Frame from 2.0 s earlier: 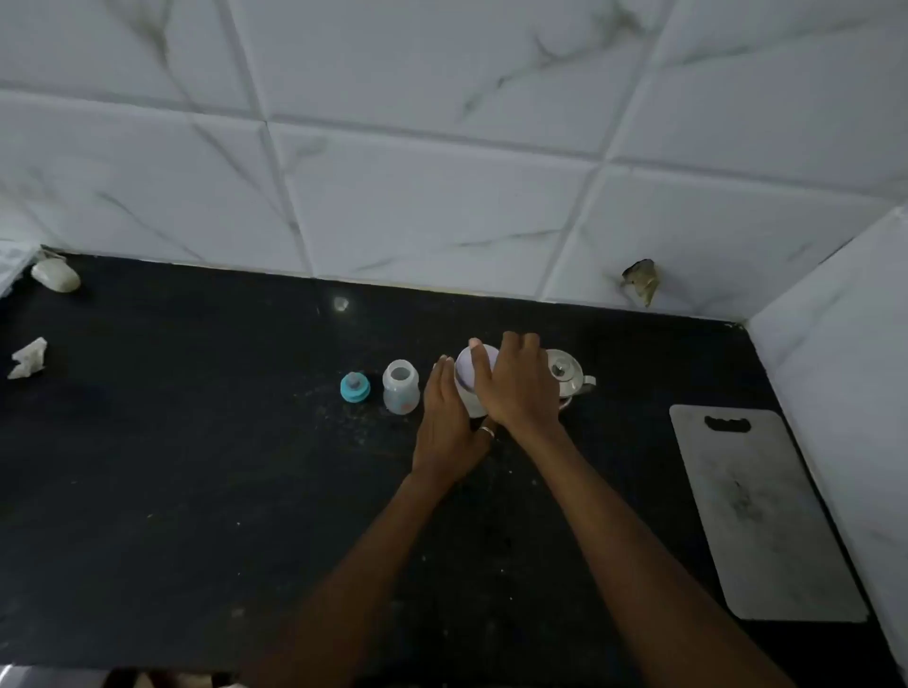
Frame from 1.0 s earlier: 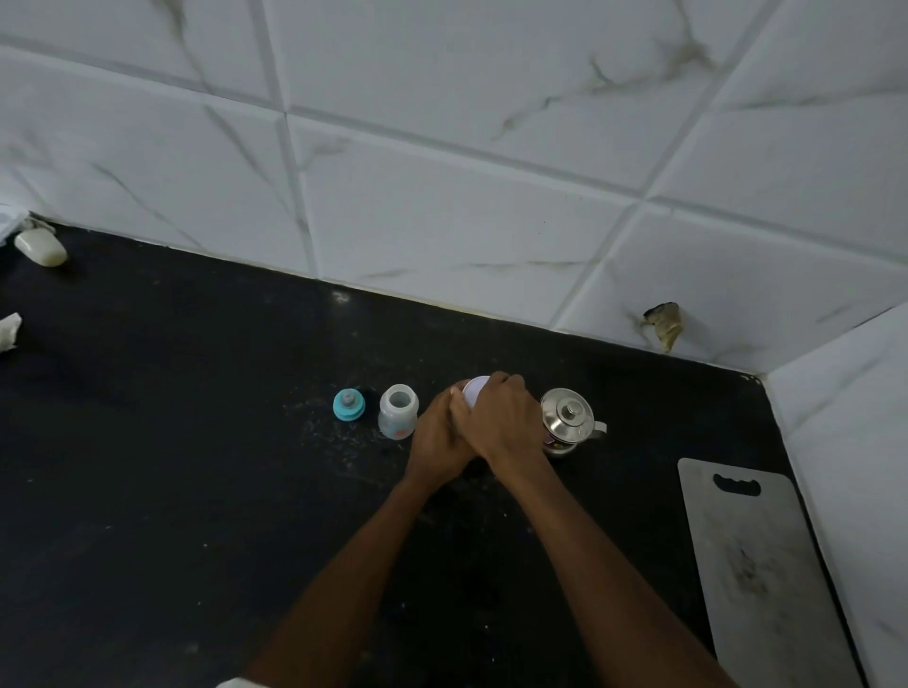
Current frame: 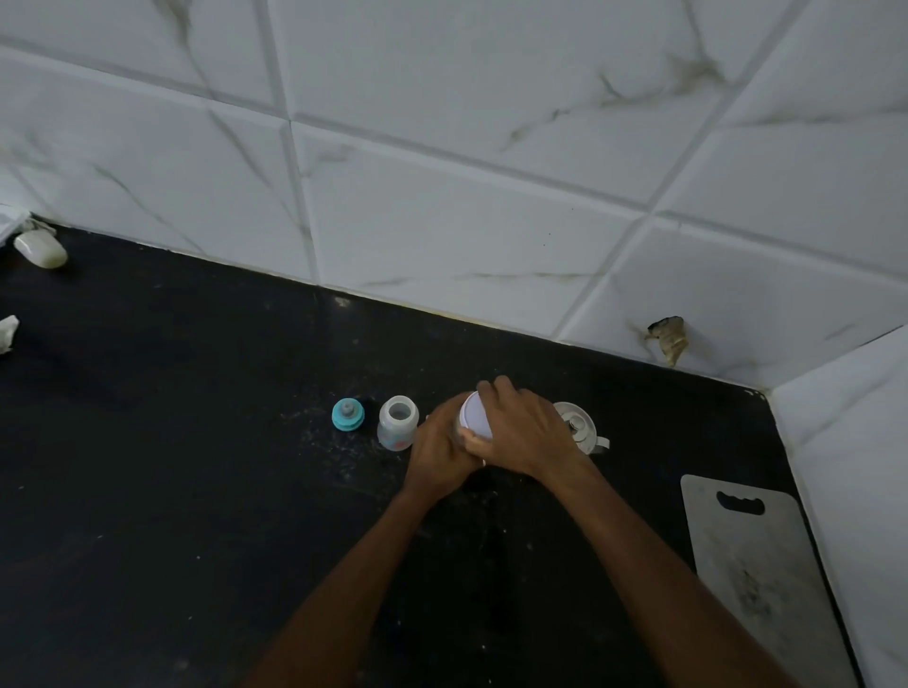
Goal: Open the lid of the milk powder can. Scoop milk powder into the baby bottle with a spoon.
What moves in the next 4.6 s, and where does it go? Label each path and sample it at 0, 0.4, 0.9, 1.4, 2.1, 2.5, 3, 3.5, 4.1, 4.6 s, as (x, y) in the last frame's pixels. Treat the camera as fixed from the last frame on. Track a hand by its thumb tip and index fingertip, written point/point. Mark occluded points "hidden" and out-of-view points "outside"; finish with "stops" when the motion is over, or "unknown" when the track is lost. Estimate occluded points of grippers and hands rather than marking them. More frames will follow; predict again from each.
lavender round jar lid: (485, 413) (487, 413) (483, 410) (484, 410) (492, 415) (529, 483) (523, 526) (529, 542) stops
milk powder jar: (471, 431) (469, 431) (466, 431) (470, 431) (470, 428) (486, 423) (486, 423) (485, 446) (485, 444) (492, 450)
pale green measuring scoop: hidden hidden hidden hidden hidden (510, 437) (510, 437) (510, 437) (503, 452) (511, 463)
left hand: (485, 445)/(481, 391) (478, 449)/(472, 405) (481, 446)/(471, 401) (491, 445)/(473, 398) (481, 443)/(474, 393) (509, 452)/(489, 400) (511, 458)/(491, 402) (504, 482)/(477, 412) (490, 487)/(473, 407) (493, 490)/(483, 410)
right hand: (460, 426)/(484, 384) (471, 438)/(466, 380) (457, 405)/(491, 395) (460, 425)/(486, 374) (484, 444)/(475, 379) (497, 494)/(541, 445) (493, 525)/(533, 489) (528, 452)/(527, 434) (517, 471)/(513, 459) (520, 478)/(509, 478)

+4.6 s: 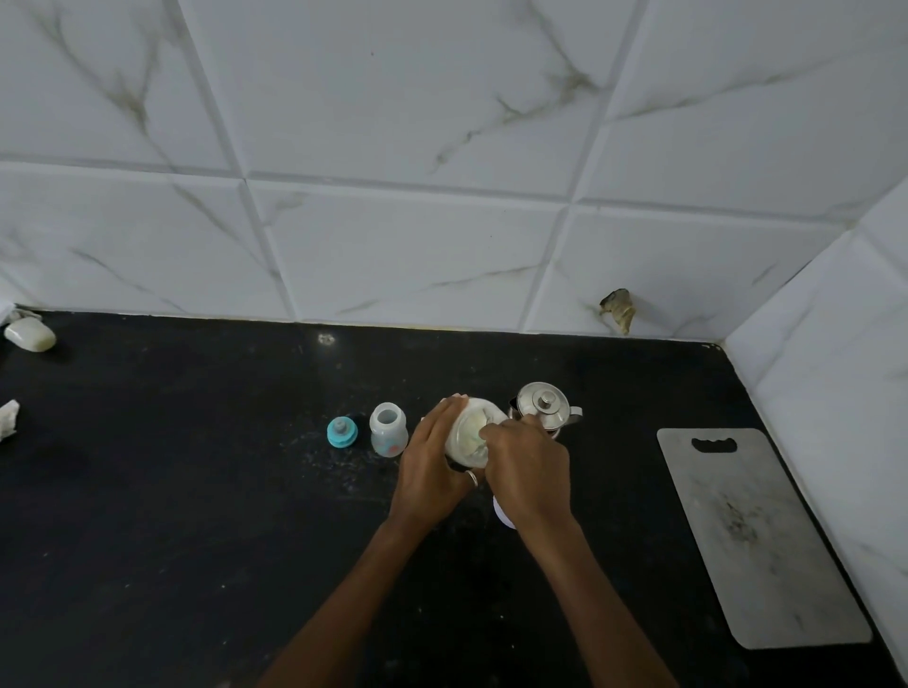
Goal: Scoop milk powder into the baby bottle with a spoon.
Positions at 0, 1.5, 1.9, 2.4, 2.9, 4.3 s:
milk powder jar: (474, 433) (470, 426) (470, 412) (468, 409) (467, 415) (443, 433)
pale green measuring scoop: (481, 430) (480, 422) (489, 405) (493, 393) (493, 388) (448, 367)
clear baby bottle: (387, 430) (387, 430) (387, 430) (387, 430) (387, 430) (386, 409)
left hand: (481, 469)/(459, 399) (495, 457)/(451, 395) (496, 439)/(450, 393) (494, 434)/(451, 393) (498, 435)/(428, 387) (408, 427)/(388, 395)
right hand: (502, 451)/(492, 453) (507, 422)/(499, 416) (521, 415)/(512, 408) (520, 410)/(519, 401) (520, 406)/(519, 396) (498, 381)/(495, 372)

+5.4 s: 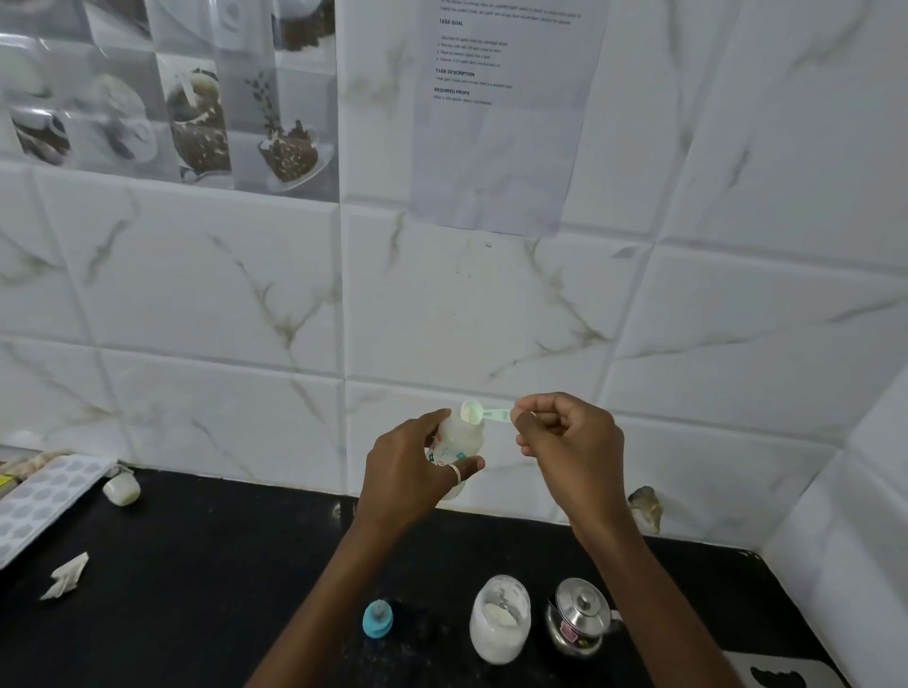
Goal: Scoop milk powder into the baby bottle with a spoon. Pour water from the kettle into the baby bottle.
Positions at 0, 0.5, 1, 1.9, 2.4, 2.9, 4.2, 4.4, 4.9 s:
pale green measuring scoop: (484, 413) (473, 415) (470, 419) (472, 417) (478, 419) (498, 420) (502, 608) (497, 610) (513, 613)
clear baby bottle: (455, 450) (455, 450) (452, 449) (452, 450) (457, 455) (464, 462) (438, 591) (442, 592) (453, 582)
left hand: (480, 454)/(445, 404) (480, 452)/(444, 402) (478, 453)/(443, 403) (478, 458)/(444, 409) (482, 465)/(449, 418) (488, 474)/(455, 428) (455, 606)/(430, 570) (458, 608)/(433, 572) (470, 597)/(447, 558)
right hand: (521, 411)/(516, 408) (514, 434)/(498, 419) (520, 427)/(496, 429) (527, 438)/(500, 427) (526, 438)/(507, 427) (543, 440)/(533, 426) (516, 595)/(504, 594) (509, 599)/(500, 596) (549, 552)/(550, 566)

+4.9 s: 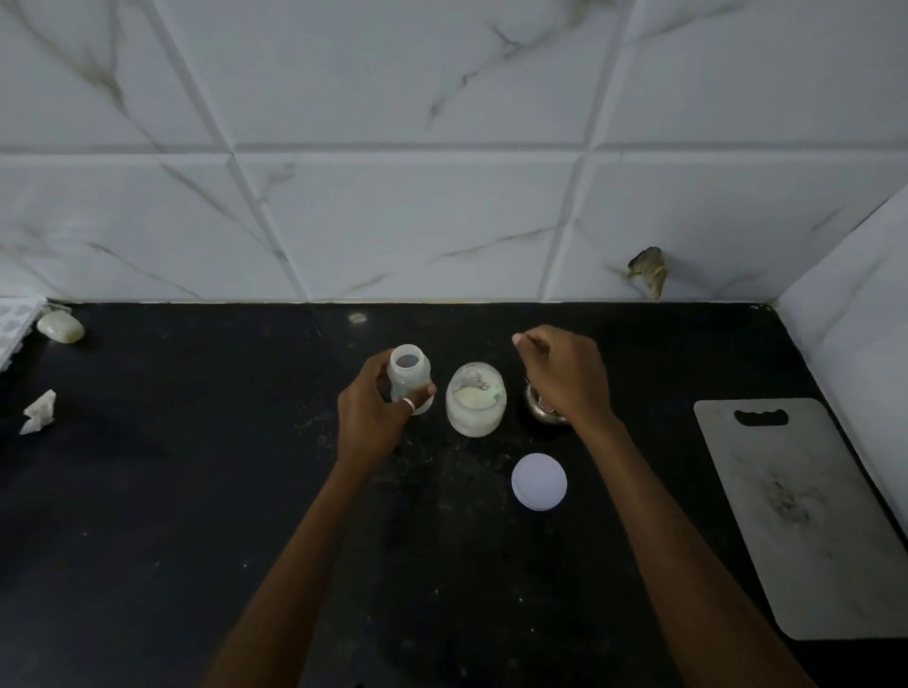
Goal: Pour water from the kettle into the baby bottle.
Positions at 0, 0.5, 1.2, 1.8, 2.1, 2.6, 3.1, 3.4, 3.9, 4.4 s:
clear baby bottle: (410, 379) (438, 347) (462, 350) (453, 341) (438, 273) (380, 95) (358, 79) (353, 73) (337, 57) (325, 52)
small steel kettle: (543, 401) (543, 401) (567, 390) (571, 357) (558, 247) outside outside outside outside outside
left hand: (431, 390)/(403, 356) (458, 359)/(431, 324) (482, 367)/(457, 327) (475, 359)/(448, 316) (465, 281)/(429, 236) (415, 97)/(354, 33) (394, 70)/outside (388, 66)/outside (375, 41)/outside (360, 34)/outside
right hand: (522, 335)/(523, 349) (613, 347)/(603, 370) (589, 356)/(589, 391) (610, 305)/(609, 354) (595, 171)/(598, 229) outside outside outside outside outside

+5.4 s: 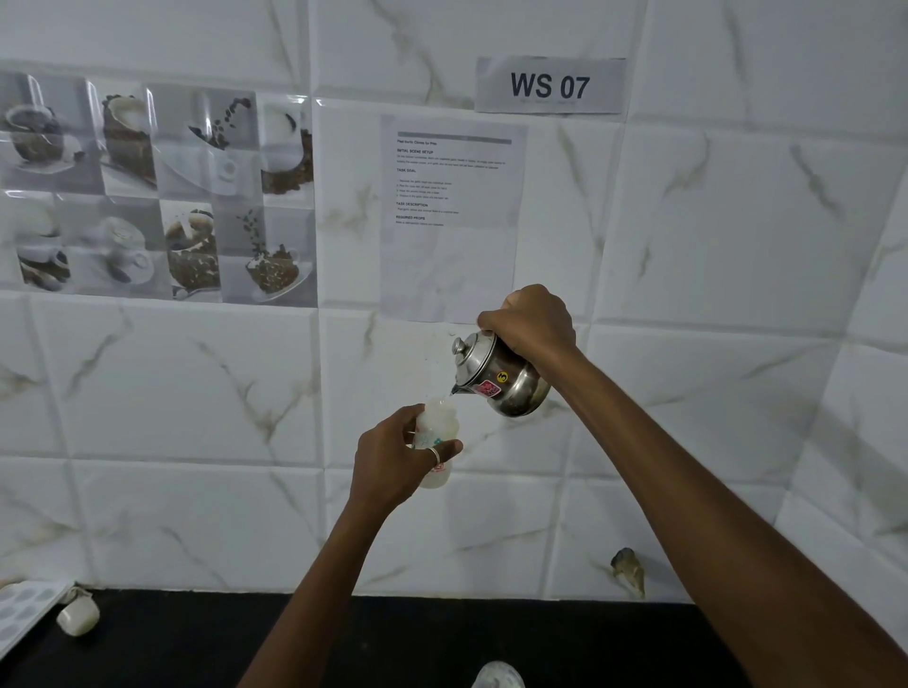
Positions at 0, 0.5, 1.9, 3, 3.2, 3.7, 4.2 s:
clear baby bottle: (436, 443) (434, 443) (436, 445) (435, 446) (435, 446) (451, 456) (482, 510)
small steel kettle: (502, 374) (503, 372) (504, 376) (499, 405) (499, 409) (521, 433) (564, 496)
left hand: (458, 440)/(425, 405) (457, 440)/(422, 403) (457, 440)/(422, 404) (457, 441)/(425, 407) (458, 441)/(425, 407) (471, 453)/(438, 418) (504, 517)/(476, 480)
right hand: (489, 327)/(512, 326) (489, 324)/(514, 323) (489, 327)/(511, 328) (508, 357)/(515, 367) (511, 363)/(518, 374) (533, 386)/(536, 397) (575, 449)/(582, 462)

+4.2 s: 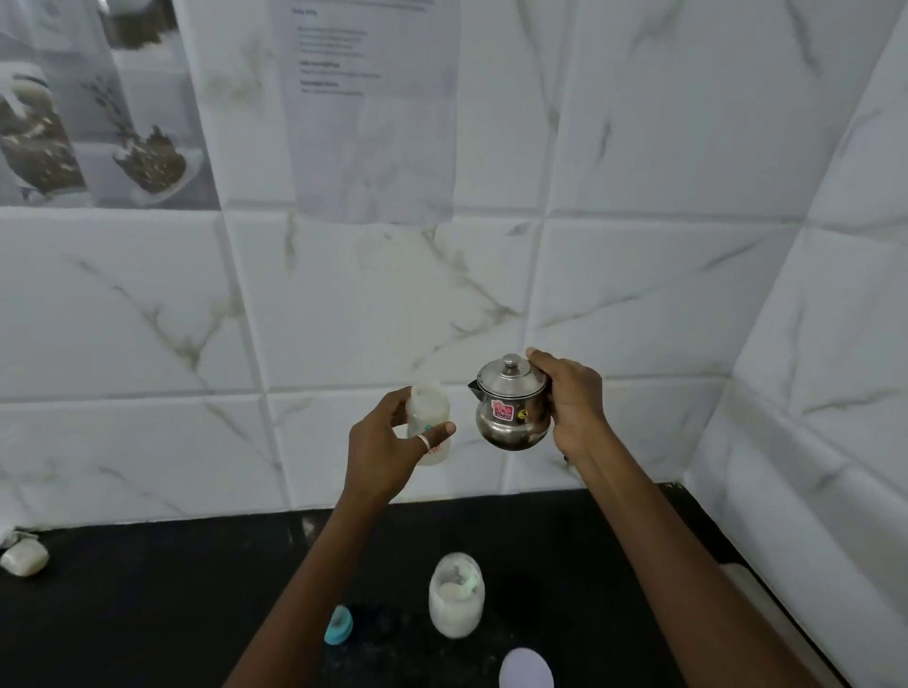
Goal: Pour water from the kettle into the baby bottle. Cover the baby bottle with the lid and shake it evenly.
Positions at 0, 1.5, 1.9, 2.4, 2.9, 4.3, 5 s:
clear baby bottle: (428, 423) (464, 546) (464, 546) (384, 547) (253, 586) (366, 405) (363, 360)
small steel kettle: (512, 403) (528, 577) stops
blue bottle cap with teat: (338, 624) (338, 624) (338, 624) (335, 625) (332, 625) (394, 323) (358, 298)
left hand: (451, 428)/(422, 393) (484, 559)/(455, 522) (483, 561)/(456, 520) (412, 560)/(381, 518) (280, 597)/(247, 558) (386, 410)/(356, 362) (384, 351)/(354, 313)
right hand: (525, 354)/(533, 367) (538, 548)/(549, 563) (555, 544)/(552, 563) (450, 528)/(457, 519) (314, 635)/(326, 583) (389, 345)/(378, 285) (378, 313)/(340, 281)

